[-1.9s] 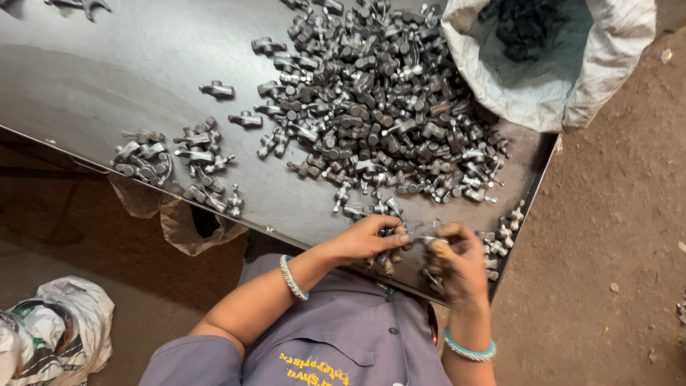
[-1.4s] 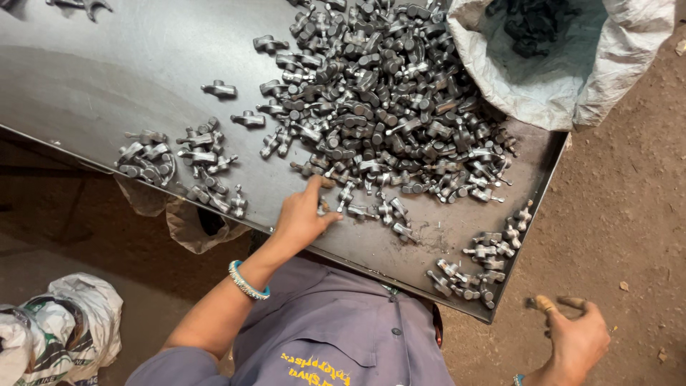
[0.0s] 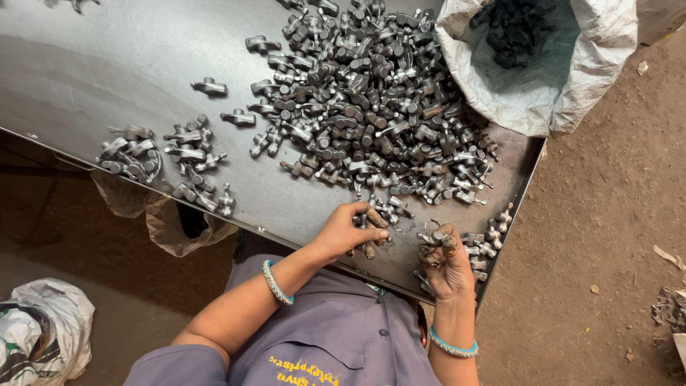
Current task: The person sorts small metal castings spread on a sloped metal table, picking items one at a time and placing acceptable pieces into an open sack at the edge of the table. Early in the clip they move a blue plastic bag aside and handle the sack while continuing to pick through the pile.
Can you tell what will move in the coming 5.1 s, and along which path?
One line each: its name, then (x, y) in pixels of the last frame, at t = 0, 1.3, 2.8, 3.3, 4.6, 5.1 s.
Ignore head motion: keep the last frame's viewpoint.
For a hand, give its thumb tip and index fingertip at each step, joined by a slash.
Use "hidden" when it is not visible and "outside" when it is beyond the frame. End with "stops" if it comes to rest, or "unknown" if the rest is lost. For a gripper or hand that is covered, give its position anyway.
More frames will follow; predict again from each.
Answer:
handful of metal castings: (367, 227) (366, 222) (341, 218) (360, 228) (412, 174) hidden
left hand: (385, 233)/(382, 226) (382, 224)/(385, 208) (344, 187)/(359, 200) (362, 200)/(374, 213) (422, 132)/(437, 138) (469, 143)/(474, 108)
right hand: (449, 237)/(445, 230) (431, 227)/(439, 215) (413, 227)/(427, 213) (413, 235)/(433, 222) (378, 227)/(381, 206) (390, 221)/(392, 208)

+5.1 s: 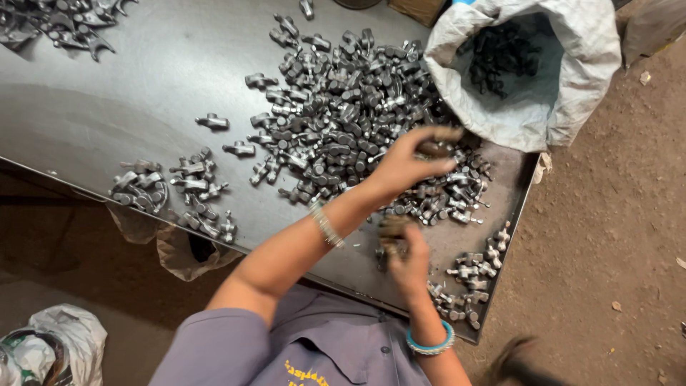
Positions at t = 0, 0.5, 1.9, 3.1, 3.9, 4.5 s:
left hand: (454, 168)/(458, 134) (380, 255)/(382, 242) (370, 252)/(367, 229) (354, 214)/(357, 221) (343, 198)/(359, 189) (367, 212)/(378, 214)
right hand: (385, 244)/(386, 232) (407, 260)/(410, 243) (390, 260)/(397, 247) (372, 225)/(377, 204) (376, 243)/(382, 227) (425, 250)/(426, 236)

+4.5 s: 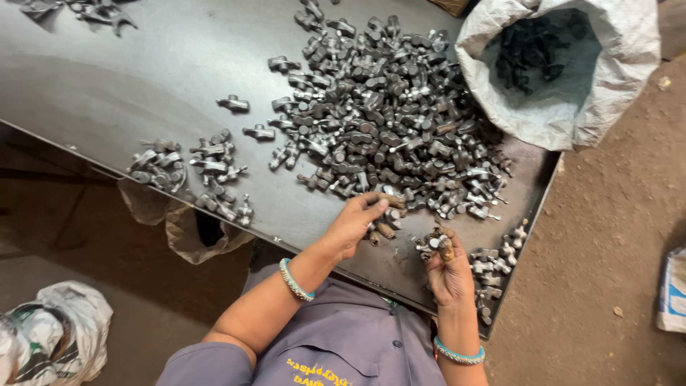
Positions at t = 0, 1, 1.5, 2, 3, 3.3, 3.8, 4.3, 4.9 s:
small metal casting: (431, 246) (417, 257) (546, 326) (535, 329) hidden hidden hidden hidden hidden
small metal casting: hidden (380, 205) (383, 213) (394, 222) (422, 247) (423, 249) hidden hidden hidden
handful of metal castings: hidden hidden hidden hidden hidden hidden (372, 239) (382, 221) (388, 222)
left hand: (386, 201)/(396, 203) (419, 241)/(428, 234) (385, 239)/(383, 177) (391, 252)/(386, 199) (407, 244)/(397, 248) (405, 242)/(403, 255) (385, 214)/(387, 226) (385, 231)/(388, 201) (390, 232)/(392, 207)
right hand: (441, 242)/(442, 228) (418, 259)/(412, 246) (537, 319)/(547, 326) (556, 300)/(543, 301) (426, 259)/(431, 236) (429, 255)/(432, 240) (411, 230)/(420, 211) (424, 248)/(430, 234) (427, 254)/(443, 239)

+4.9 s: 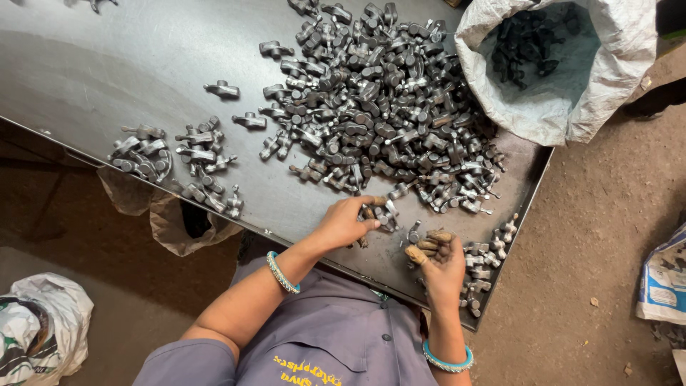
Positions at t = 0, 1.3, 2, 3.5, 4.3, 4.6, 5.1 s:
handful of metal castings: (377, 216) (366, 235) (370, 245) (467, 166) hidden hidden hidden
left hand: (379, 225)/(381, 200) (383, 244)/(387, 233) (375, 213)/(388, 233) (480, 130)/(486, 144) (412, 227)/(414, 218) (400, 229)/(402, 224) (404, 221)/(407, 219)
right hand: (415, 248)/(431, 233) (425, 243)/(437, 228) (399, 233)/(402, 223) (428, 192)/(447, 172) (418, 243)/(429, 227) (416, 245)/(424, 230) (422, 243)/(432, 229)

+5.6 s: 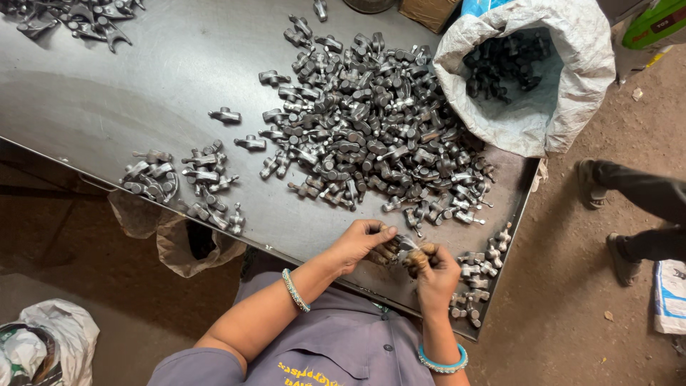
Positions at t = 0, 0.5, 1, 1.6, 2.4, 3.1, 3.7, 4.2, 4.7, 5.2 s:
small metal casting: hidden hidden (423, 252) (407, 254) (405, 257) (398, 248) hidden hidden hidden hidden
small metal casting: hidden hidden (411, 229) (411, 229) (411, 229) (426, 240) (514, 291) hidden hidden hidden
left hand: (393, 228)/(393, 238) (396, 220)/(391, 200) (382, 233)/(385, 220) (394, 243)/(398, 258) (394, 238)/(397, 256) (403, 269)/(411, 245) (461, 385)/(462, 378) outside/(462, 385) (420, 322)/(418, 319) (366, 219)/(358, 214)
right hand: (410, 251)/(416, 247) (403, 228)/(411, 212) (434, 260)/(438, 244) (422, 257)/(420, 247) (413, 266)/(415, 259) (417, 251)/(435, 229) (493, 280)/(511, 285) (515, 309)/(535, 314) (419, 216)/(446, 205) (402, 253)/(414, 238)

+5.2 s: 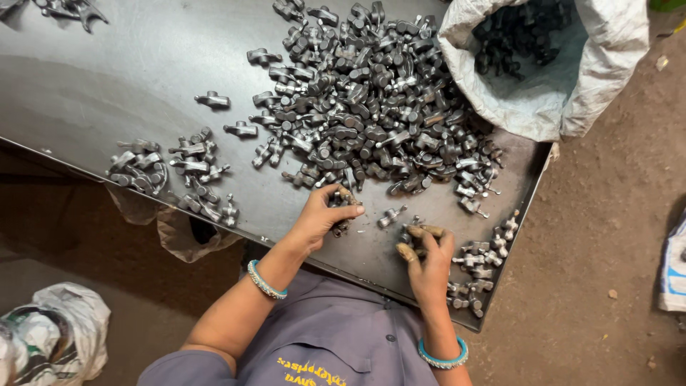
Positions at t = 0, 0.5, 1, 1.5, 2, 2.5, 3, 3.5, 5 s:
handful of metal castings: (341, 211) (377, 242) (359, 230) (372, 232) (365, 215) (369, 239) (371, 247) (324, 211) (397, 202)
small metal casting: hidden hidden hidden hidden hidden (419, 228) (414, 242) (354, 242) (280, 228)
left hand: (362, 212)/(354, 206) (388, 227)/(392, 229) (365, 202)/(371, 214) (376, 209)/(385, 215) (368, 198)/(370, 193) (380, 232)/(397, 219) (382, 240)/(398, 232) (336, 207)/(349, 193) (416, 187)/(415, 182)
right hand: (400, 246)/(413, 230) (441, 255)/(438, 241) (403, 243)/(428, 232) (416, 243)/(412, 231) (409, 197)/(404, 182) (434, 237)/(443, 220) (429, 247)/(429, 233) (365, 249)/(366, 238) (428, 209)/(436, 204)

